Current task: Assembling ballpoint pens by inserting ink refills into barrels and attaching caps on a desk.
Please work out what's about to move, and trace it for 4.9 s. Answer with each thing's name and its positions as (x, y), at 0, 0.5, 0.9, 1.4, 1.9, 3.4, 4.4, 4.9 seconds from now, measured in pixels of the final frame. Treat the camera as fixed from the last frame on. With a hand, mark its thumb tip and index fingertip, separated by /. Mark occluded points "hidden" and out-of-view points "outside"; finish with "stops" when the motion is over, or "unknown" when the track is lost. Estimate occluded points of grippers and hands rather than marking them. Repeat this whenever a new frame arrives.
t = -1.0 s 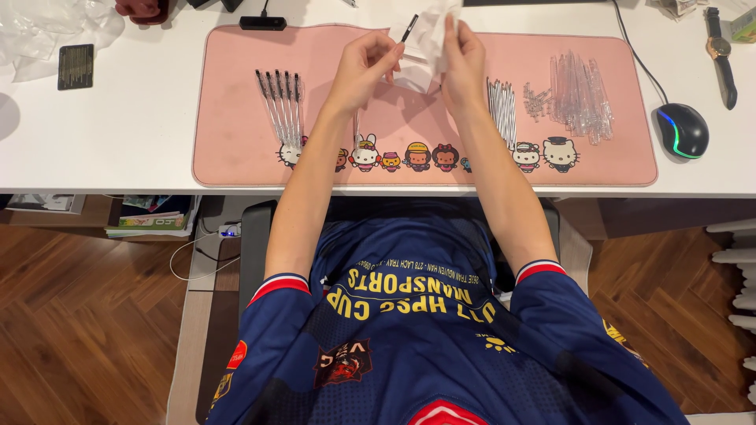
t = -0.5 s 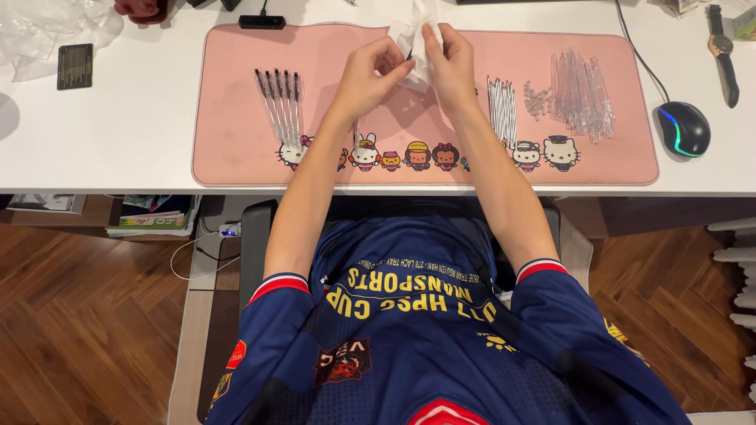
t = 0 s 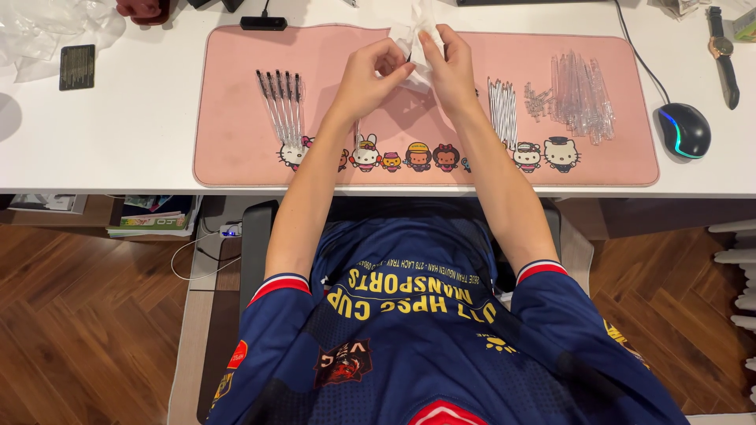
white paper tissue: (417, 47) (415, 45) (418, 47) (418, 47) (416, 46) (402, 57) stops
black pen cap: (409, 57) (406, 56) (412, 53) (411, 49) (408, 49) (378, 15) (415, 29) (439, 11)
left hand: (412, 67)/(400, 72) (408, 64)/(400, 71) (413, 64)/(402, 71) (406, 50)/(402, 67) (407, 54)/(399, 64) (371, 22)/(367, 42) (403, 46)/(403, 55) (366, 54)/(360, 72)

